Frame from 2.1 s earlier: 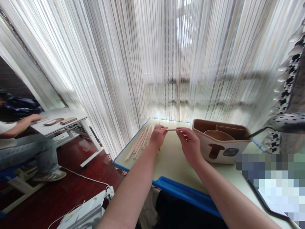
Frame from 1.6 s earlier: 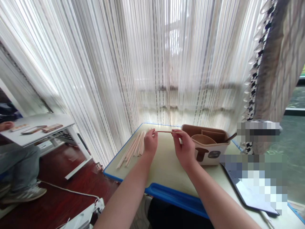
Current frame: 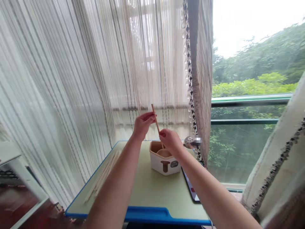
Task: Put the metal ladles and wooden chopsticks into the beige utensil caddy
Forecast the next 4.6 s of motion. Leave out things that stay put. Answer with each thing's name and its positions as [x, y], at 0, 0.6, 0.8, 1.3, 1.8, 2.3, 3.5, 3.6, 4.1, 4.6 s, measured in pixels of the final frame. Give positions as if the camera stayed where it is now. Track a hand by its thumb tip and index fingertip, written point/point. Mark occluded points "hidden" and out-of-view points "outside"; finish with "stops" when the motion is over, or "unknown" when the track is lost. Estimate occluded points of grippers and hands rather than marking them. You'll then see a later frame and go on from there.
brown wooden chopstick: [158, 127] [168, 127] [167, 128] [166, 136] [167, 142] [166, 138] stops
brown wooden chopstick: hidden hidden hidden hidden hidden hidden [117, 166] [113, 166] [120, 166] [155, 136]
left hand: [155, 116]/[155, 113] [168, 118]/[168, 116] [167, 121]/[167, 119] [166, 128]/[166, 126] [165, 129]/[166, 128] [127, 140]/[127, 136] [116, 161]/[118, 161] [115, 161]/[117, 161] [122, 157]/[124, 155] [155, 133]/[154, 130]
right hand: [162, 136]/[158, 136] [170, 132]/[167, 133] [169, 134]/[167, 135] [168, 139]/[167, 139] [169, 141]/[168, 141] [142, 153]/[139, 149] [125, 171]/[126, 170] [122, 174]/[122, 173] [126, 175]/[126, 177] [159, 146]/[158, 147]

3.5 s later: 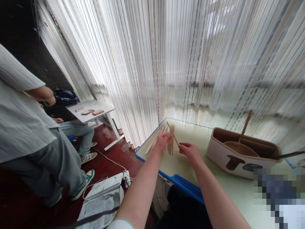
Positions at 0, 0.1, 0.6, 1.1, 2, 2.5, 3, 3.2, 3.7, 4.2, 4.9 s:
brown wooden chopstick: [174, 137] [171, 136] [180, 138] [241, 119] [257, 116] [256, 117] [252, 124] [249, 126] [247, 128] [245, 129] [243, 130]
left hand: [170, 133]/[171, 134] [170, 133]/[171, 133] [181, 131]/[181, 130] [249, 114]/[243, 111] [271, 102]/[270, 99] [267, 105]/[265, 103] [263, 109]/[260, 107] [264, 107]/[260, 105] [256, 107]/[252, 107] [249, 120]/[247, 118] [193, 124]/[193, 122]
right hand: [179, 145]/[178, 144] [177, 146]/[176, 146] [182, 149]/[181, 150] [242, 134]/[237, 136] [256, 126]/[249, 128] [256, 127]/[247, 126] [253, 128]/[246, 128] [251, 129]/[245, 129] [252, 130]/[245, 129] [251, 129]/[245, 129] [235, 132]/[237, 123]

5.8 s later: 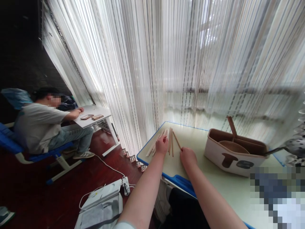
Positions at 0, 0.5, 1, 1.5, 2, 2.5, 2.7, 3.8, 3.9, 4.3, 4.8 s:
brown wooden chopstick: [178, 142] [170, 139] [168, 138] [190, 132] [243, 117] [251, 105] [252, 108] [244, 126] [244, 127] [239, 129] [237, 130]
left hand: [167, 138]/[167, 136] [167, 135]/[167, 134] [167, 135]/[167, 135] [189, 121]/[188, 120] [252, 98]/[246, 96] [273, 78]/[265, 75] [275, 82]/[267, 79] [249, 102]/[243, 100] [247, 104]/[242, 102] [240, 113]/[237, 112] [240, 120]/[236, 117]
right hand: [182, 151]/[180, 152] [176, 148]/[175, 147] [173, 150]/[171, 149] [192, 140]/[190, 143] [244, 120]/[240, 123] [250, 113]/[250, 115] [249, 113]/[250, 115] [246, 126]/[247, 129] [246, 128]/[247, 131] [243, 129]/[245, 131] [239, 131]/[236, 129]

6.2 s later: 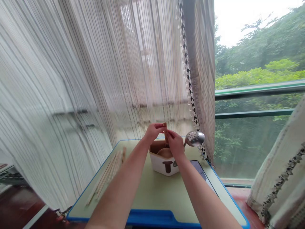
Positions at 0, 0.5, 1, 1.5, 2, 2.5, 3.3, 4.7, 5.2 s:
brown wooden chopstick: hidden hidden hidden [118, 170] [118, 170] [123, 170] [119, 164] [119, 166] [132, 152]
left hand: [168, 128]/[167, 126] [167, 131]/[166, 128] [135, 137]/[134, 135] [112, 156]/[113, 156] [112, 157]/[116, 158] [112, 157]/[117, 160] [115, 157]/[115, 155] [117, 158]/[119, 156] [129, 141]/[130, 137]
right hand: [169, 132]/[166, 130] [168, 134]/[166, 132] [155, 146]/[155, 140] [122, 176]/[121, 176] [122, 178]/[124, 176] [125, 177]/[128, 178] [128, 174]/[128, 176] [124, 173]/[125, 178] [136, 158]/[136, 159]

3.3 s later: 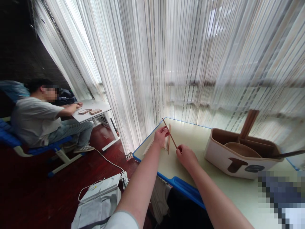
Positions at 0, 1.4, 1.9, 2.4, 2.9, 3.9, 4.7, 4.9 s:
brown wooden chopstick: [171, 136] [172, 138] [197, 130] outside [281, 111] [263, 124] [254, 131] [254, 132]
left hand: [168, 129]/[167, 127] [171, 131]/[171, 130] [198, 117]/[196, 114] outside [304, 83]/[291, 82] [267, 104]/[260, 103] [248, 108]/[247, 107] [223, 115]/[228, 112]
right hand: [178, 149]/[178, 150] [177, 146]/[175, 150] [197, 138]/[194, 139] [286, 114]/[277, 119] [265, 120]/[263, 123] [256, 124]/[254, 126] [250, 129]/[248, 127] [258, 126]/[261, 109]

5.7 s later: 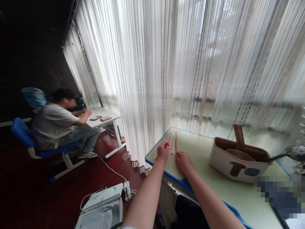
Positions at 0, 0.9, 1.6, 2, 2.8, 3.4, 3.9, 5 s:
brown wooden chopstick: [176, 145] [187, 158] [207, 152] [231, 129] [246, 120] [247, 120] [245, 123] [244, 136]
left hand: [168, 145]/[170, 143] [177, 152]/[178, 149] [209, 137]/[207, 136] [235, 118]/[229, 117] [245, 116]/[242, 113] [250, 118]/[248, 115] [247, 120]/[245, 118] [242, 121]/[240, 121]
right hand: [178, 154]/[175, 155] [196, 173]/[192, 173] [208, 171]/[205, 173] [238, 151]/[233, 152] [253, 137]/[252, 139] [248, 134]/[246, 135] [246, 130]/[243, 130] [242, 132]/[239, 132]

